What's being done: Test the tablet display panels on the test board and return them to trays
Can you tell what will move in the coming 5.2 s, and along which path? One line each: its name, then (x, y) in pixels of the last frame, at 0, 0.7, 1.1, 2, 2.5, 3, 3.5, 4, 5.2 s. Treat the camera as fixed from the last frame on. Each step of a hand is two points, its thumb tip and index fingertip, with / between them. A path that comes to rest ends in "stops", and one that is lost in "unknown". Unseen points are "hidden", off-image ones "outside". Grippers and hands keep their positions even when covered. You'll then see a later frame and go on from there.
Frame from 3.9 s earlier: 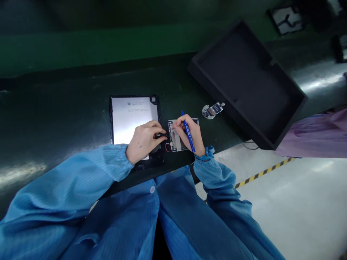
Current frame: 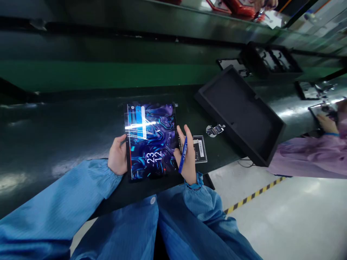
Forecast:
blue pen: hidden (201, 133) (192, 144) (190, 105) (189, 109) (190, 108) (196, 108) (166, 142) (202, 148)
tablet display panel: (151, 142) (154, 141) (157, 143) (159, 149) (161, 151) (162, 145) (162, 148) (151, 144) (148, 147)
clear protective film: (151, 142) (154, 141) (157, 137) (133, 124) (121, 120) (130, 100) (127, 107) (151, 144) (148, 147)
left hand: (127, 135)/(142, 135) (129, 138)/(141, 137) (132, 140)/(147, 140) (136, 143)/(147, 142) (137, 140)/(152, 138) (138, 133)/(150, 130) (139, 134)/(152, 132) (131, 137)/(148, 136) (126, 145)/(119, 134)

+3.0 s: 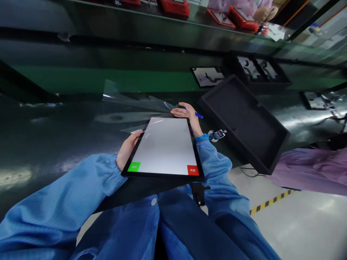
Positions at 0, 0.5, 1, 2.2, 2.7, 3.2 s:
blue pen: (194, 113) (199, 113) (170, 143) (204, 152) (203, 153) (187, 148)
tablet display panel: (165, 147) (165, 149) (155, 145) (152, 149) stops
clear protective film: (138, 103) (135, 110) (155, 145) (151, 149) stops
left hand: (144, 134)/(155, 132) (144, 135)/(157, 133) (137, 137)/(152, 137) (132, 145)/(125, 134) (131, 146)/(130, 137) (129, 138)/(128, 137)
right hand: (186, 103)/(180, 104) (193, 103)/(185, 104) (158, 159)/(155, 131) (198, 144)/(194, 144) (195, 148)/(194, 143) (182, 153)/(186, 144)

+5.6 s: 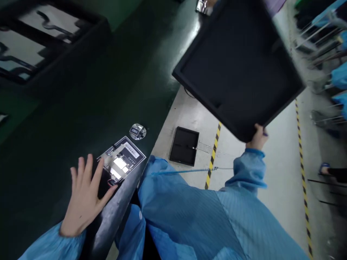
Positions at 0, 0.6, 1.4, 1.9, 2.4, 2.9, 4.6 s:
blue pen: hidden hidden (167, 60) (96, 34) (158, 22) (195, 113) (150, 160)
black foam tray with panels: (41, 42) (41, 42) (41, 42) (21, 61) (69, 50) (138, 82) (124, 83)
tablet display panel: (54, 23) (54, 23) (54, 23) (32, 35) (83, 22) (157, 85) hidden
left hand: (115, 180)/(104, 157) (114, 181)/(102, 158) (45, 129)/outside (31, 123)/(24, 116) (45, 121)/(44, 114) (85, 95)/(88, 78) unknown

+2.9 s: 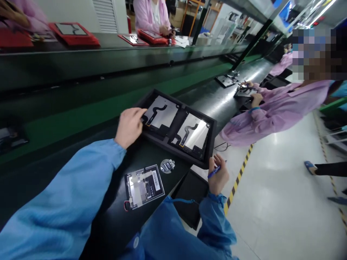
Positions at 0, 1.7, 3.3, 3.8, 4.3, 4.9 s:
blue pen: (216, 170) (156, 200) (116, 200) (115, 206) (114, 198) (113, 212)
black foam tray with panels: (178, 126) (169, 125) stops
tablet display panel: (192, 135) hidden (73, 191) (73, 191) (73, 191) (82, 187)
right hand: (211, 159)/(214, 156) (144, 197)/(140, 187) (97, 198)/(113, 201) (91, 201)/(105, 206) (89, 201)/(103, 201) (88, 210)/(102, 215)

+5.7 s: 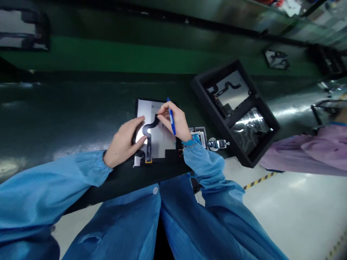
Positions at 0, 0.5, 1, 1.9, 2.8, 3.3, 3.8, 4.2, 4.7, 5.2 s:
blue pen: (171, 117) (244, 150) (218, 115) (201, 149) (203, 148) (207, 145) (183, 149) (232, 143) (222, 136) (195, 143)
tablet display panel: (155, 133) (163, 136) (164, 134) (160, 131) (159, 131) (161, 132) (158, 134) (199, 134) (200, 141) (157, 141)
chrome tally counter: (217, 144) (217, 144) (207, 113) (197, 108) stops
left hand: (146, 135)/(147, 117) (167, 138)/(168, 136) (179, 144)/(179, 137) (178, 147)/(177, 144) (179, 147)/(177, 146) (181, 146)/(180, 141) (125, 133)/(130, 128) (172, 128)/(190, 133) (179, 147)/(189, 142) (131, 118)/(135, 121)
right hand: (158, 116)/(162, 114) (217, 137)/(228, 131) (204, 119)/(210, 100) (188, 151)/(195, 135) (188, 149)/(195, 135) (193, 140)/(205, 129) (169, 170)/(177, 130) (218, 146)/(219, 108) (210, 135)/(220, 107) (188, 133)/(193, 111)

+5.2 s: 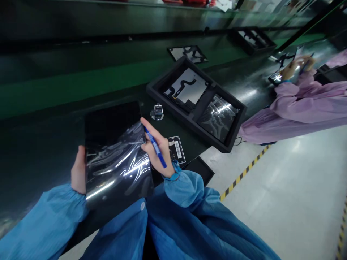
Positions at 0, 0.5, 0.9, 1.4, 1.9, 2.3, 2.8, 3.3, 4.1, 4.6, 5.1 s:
blue pen: (155, 147) (179, 148) (178, 148) (153, 156) (146, 159) (167, 139) (154, 150) (172, 153) (144, 122) (139, 114) (143, 114)
tablet display panel: (118, 157) (112, 159) (113, 156) (115, 158) (117, 156) (123, 157) (125, 158) (124, 157) (120, 166) (126, 165) (128, 163)
clear protective film: (118, 157) (112, 159) (113, 156) (115, 158) (117, 156) (123, 157) (115, 154) (125, 168) (67, 136) (66, 128) (76, 125)
left hand: (87, 143)/(97, 143) (78, 152)/(91, 150) (79, 152)/(91, 153) (87, 154)/(107, 152) (89, 156)/(106, 154) (92, 159)/(102, 158) (95, 163)/(109, 158) (93, 161)/(102, 161) (99, 163)/(111, 160) (93, 157)/(109, 150) (92, 156)/(112, 148)
right hand: (145, 140)/(143, 117) (173, 141)/(173, 146) (171, 141)/(172, 147) (138, 157)/(147, 129) (128, 163)/(145, 127) (154, 128)/(152, 114) (136, 146)/(142, 146) (156, 150)/(154, 150) (129, 139)/(130, 110) (122, 109)/(124, 106) (126, 108)/(129, 109)

